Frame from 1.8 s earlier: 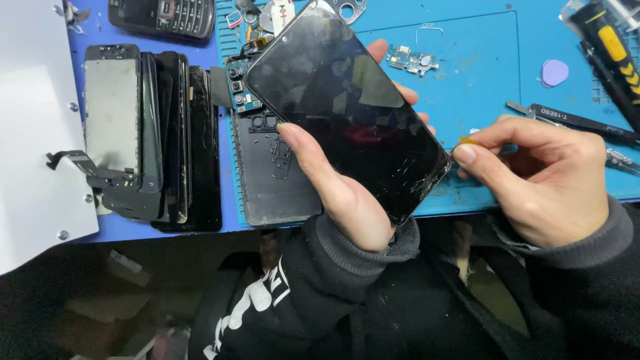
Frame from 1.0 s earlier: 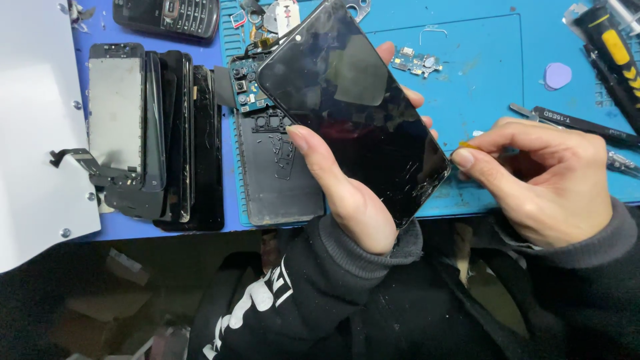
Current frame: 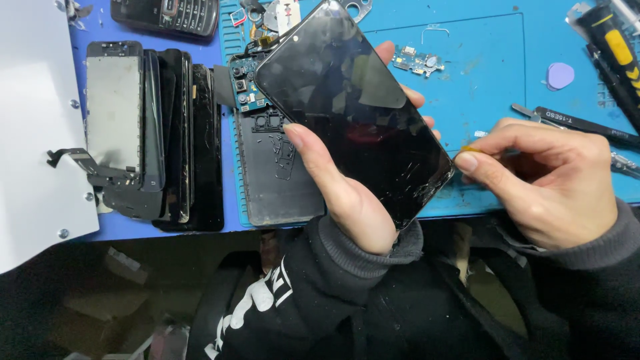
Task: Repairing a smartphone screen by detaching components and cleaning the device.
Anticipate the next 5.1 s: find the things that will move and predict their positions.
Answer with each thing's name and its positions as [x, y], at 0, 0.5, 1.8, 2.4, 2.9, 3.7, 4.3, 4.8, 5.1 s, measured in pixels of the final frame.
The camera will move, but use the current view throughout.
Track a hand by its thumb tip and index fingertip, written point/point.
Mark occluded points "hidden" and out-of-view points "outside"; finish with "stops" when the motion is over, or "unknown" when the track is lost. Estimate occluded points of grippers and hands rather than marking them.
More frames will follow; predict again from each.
cracked black smartphone: [354, 114] [355, 114] [363, 115] [343, 124] [335, 120] [347, 131] [349, 126] [347, 123] [349, 119]
razor blade with yellow tape: [468, 150] [468, 145] [451, 161] [459, 139] [459, 147] hidden hidden hidden hidden
left hand: [281, 131]/[382, 71] [282, 129]/[384, 72] [314, 175]/[390, 95] [259, 137]/[346, 60] [250, 142]/[338, 63] [256, 132]/[346, 41] [258, 129]/[348, 37] [257, 126]/[344, 31] [257, 123]/[347, 29]
right hand: [465, 161]/[465, 158] [466, 156]/[467, 155] [443, 163]/[456, 154] [454, 146]/[468, 135] [460, 153]/[473, 143] [458, 154]/[460, 133] [459, 152]/[468, 131] [465, 145]/[470, 129] [461, 143]/[473, 131]

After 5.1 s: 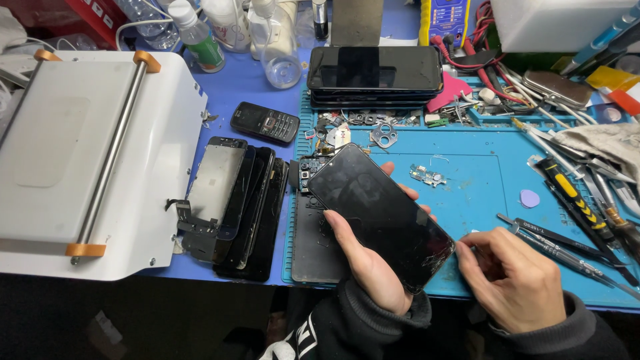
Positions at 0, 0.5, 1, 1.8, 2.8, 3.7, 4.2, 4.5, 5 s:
cracked black smartphone: [381, 217] [381, 219] [382, 219] [383, 216] [376, 209] [372, 220] [377, 235] [369, 219] [353, 216]
off-white cleaning cloth: [604, 145] [604, 145] [604, 145] [604, 145] [604, 145] [593, 140] outside outside [460, 359]
left hand: [324, 210]/[384, 167] [323, 211]/[385, 168] [324, 212]/[385, 167] [324, 208]/[388, 168] [327, 207]/[384, 165] [322, 214]/[382, 173] [318, 223]/[379, 177] [320, 220]/[381, 178] [301, 234]/[363, 178]
right hand: [459, 251]/[467, 242] [452, 258]/[464, 246] [455, 259]/[465, 245] [504, 236]/[488, 225] [487, 243]/[490, 192] [600, 156]/[598, 131] [428, 238]/[445, 231] outside/[456, 355] outside

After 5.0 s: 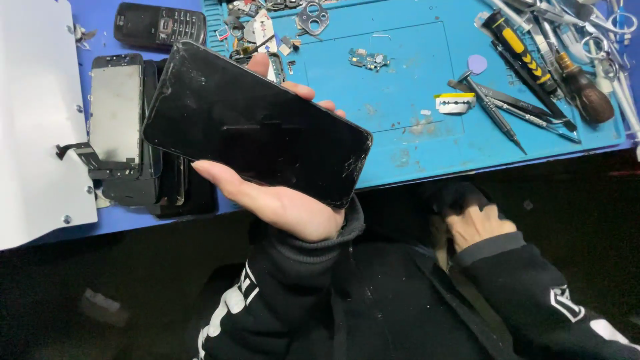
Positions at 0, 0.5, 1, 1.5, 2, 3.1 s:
cracked black smartphone: [258, 124] [283, 133] [273, 129] [277, 139] [284, 134] [308, 134]
off-white cleaning cloth: [411, 241] [428, 236] [456, 229] [620, 332] [603, 329] hidden
left hand: [188, 164]/[263, 68] [220, 156]/[287, 77] [210, 156]/[286, 77] [211, 164]/[285, 83] [225, 159]/[299, 85] [249, 154]/[325, 89]
right hand: [446, 240]/[447, 229] [395, 226]/[394, 199] [494, 230]/[452, 206] [586, 149]/[527, 118] [551, 214]/[511, 207] unknown

